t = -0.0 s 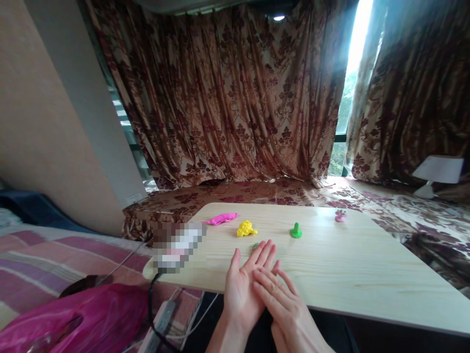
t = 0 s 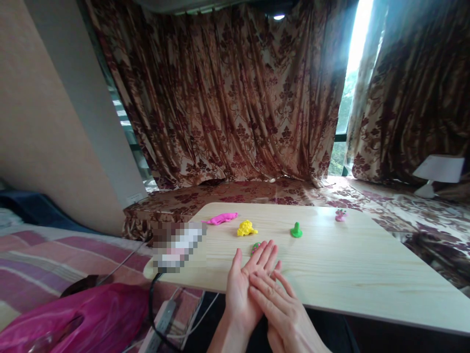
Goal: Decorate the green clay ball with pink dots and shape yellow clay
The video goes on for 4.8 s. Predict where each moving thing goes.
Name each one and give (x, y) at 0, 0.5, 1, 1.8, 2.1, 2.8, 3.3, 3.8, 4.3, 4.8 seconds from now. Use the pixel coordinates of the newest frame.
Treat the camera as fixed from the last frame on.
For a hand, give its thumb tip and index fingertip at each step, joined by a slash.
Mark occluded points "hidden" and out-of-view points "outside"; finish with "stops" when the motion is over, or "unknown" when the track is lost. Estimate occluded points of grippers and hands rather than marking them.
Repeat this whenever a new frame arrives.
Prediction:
green clay cap with pink dots: (256, 247) (256, 247) (256, 247) (256, 247) (259, 251) (268, 252) (263, 256) stops
left hand: (248, 251)/(269, 243) (246, 253)/(272, 245) (242, 250)/(264, 239) (250, 248)/(252, 241) (252, 249)/(256, 248) (265, 251)/(265, 251) (263, 251)/(264, 250) stops
right hand: (271, 315)/(248, 285) (257, 318)/(252, 276) (276, 290)/(262, 270) (267, 234)/(265, 239) (265, 239)/(262, 243) (276, 247)/(271, 245) (271, 251)/(266, 250) (272, 251)/(265, 248) (275, 251)/(269, 249) (272, 254)/(264, 250)

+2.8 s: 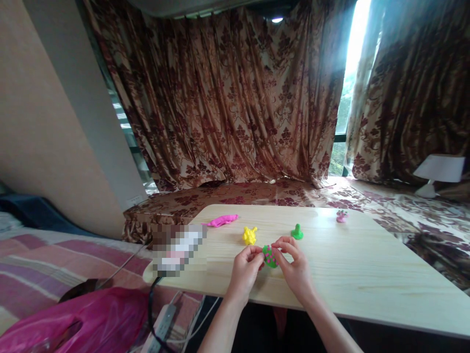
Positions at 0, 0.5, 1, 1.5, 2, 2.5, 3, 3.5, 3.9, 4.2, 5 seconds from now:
green clay cap with pink dots: (269, 257) (264, 261) (264, 262) (264, 261) (265, 261) (271, 260) (274, 263) (276, 263) (275, 263) (273, 263) (272, 259)
right hand: (277, 250)/(272, 248) (272, 254)/(267, 253) (273, 254)/(266, 251) (276, 254)/(270, 252) (273, 257)/(265, 253) (279, 250)/(272, 242) stops

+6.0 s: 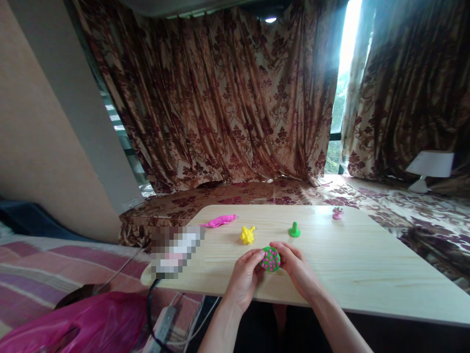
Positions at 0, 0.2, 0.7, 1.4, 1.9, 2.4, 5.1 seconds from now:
green clay cap with pink dots: (270, 259) (270, 260) (268, 258) (265, 255) (263, 251) (265, 255) (294, 224)
left hand: (264, 253)/(266, 253) (262, 251)/(266, 253) (260, 247)/(264, 249) (256, 245)/(263, 245) stops
right hand: (278, 247)/(271, 246) (276, 249)/(273, 256) (280, 245)/(270, 252) (277, 249)/(274, 259) (276, 249)/(272, 258) (277, 248)/(271, 258) (301, 221)/(298, 221)

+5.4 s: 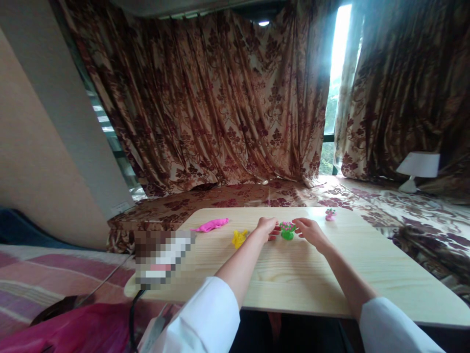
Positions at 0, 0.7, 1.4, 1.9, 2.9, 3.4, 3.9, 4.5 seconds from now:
green clay cap with pink dots: (287, 227) (288, 226) (288, 226) (288, 225) (360, 217) (357, 218) stops
green clay stem: (287, 235) (287, 235) (288, 235) (287, 233) (358, 225) stops
left hand: (280, 220)/(279, 222) (281, 232)/(277, 215) (266, 235)/(263, 225) (263, 248)/(265, 243) stops
right hand: (295, 222)/(291, 223) (300, 224)/(297, 221) (293, 235)/(297, 229) (288, 234)/(292, 232) (359, 223)/(361, 222) (354, 223)/(359, 222) (375, 230)/(370, 217) (372, 231)/(365, 220)

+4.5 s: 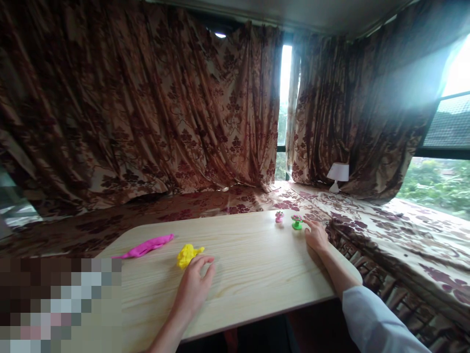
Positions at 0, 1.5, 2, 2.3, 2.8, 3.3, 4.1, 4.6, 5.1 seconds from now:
yellow clay lump: (187, 256) (187, 256) (189, 254) (204, 256) (206, 268) (209, 267) (207, 263) (203, 265) (204, 267)
left hand: (214, 264)/(215, 261) (214, 264)/(215, 262) (186, 258)/(186, 246) (201, 260)/(195, 248) (207, 267)/(209, 261) (206, 267)/(211, 258) (207, 266)/(211, 260) (206, 265)/(209, 267) (207, 266)/(209, 269)
right hand: (308, 229)/(304, 220) (294, 217)/(299, 212) (254, 247)/(250, 240) (216, 265)/(216, 246) (213, 275)/(212, 262) (214, 269)/(214, 269) (217, 265)/(216, 271) (213, 272)/(207, 272) (218, 265)/(214, 270)

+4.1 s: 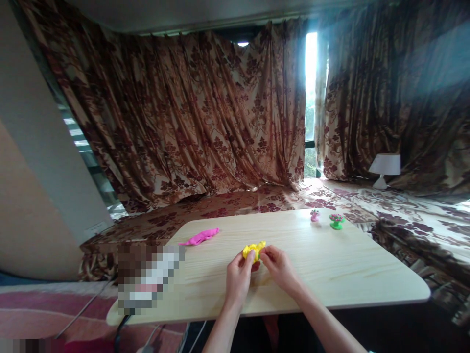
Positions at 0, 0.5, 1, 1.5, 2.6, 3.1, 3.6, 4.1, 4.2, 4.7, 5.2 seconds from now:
yellow clay lump: (253, 252) (250, 253) (251, 255) (251, 253) (241, 250) (242, 254) stops
left hand: (255, 253)/(256, 249) (254, 253)/(255, 255) (254, 253)/(255, 257) (254, 253)/(256, 254) (243, 252)/(241, 241) (267, 251)/(268, 245) (266, 252)/(269, 248) stops
right hand: (262, 254)/(262, 259) (260, 260)/(254, 259) (264, 254)/(260, 258) (262, 259)/(258, 258) (265, 255)/(262, 253) (271, 247)/(267, 248) (270, 250)/(266, 253) (268, 255)/(261, 249) (266, 255)/(260, 250) (267, 254)/(261, 256) (268, 252)/(264, 251)

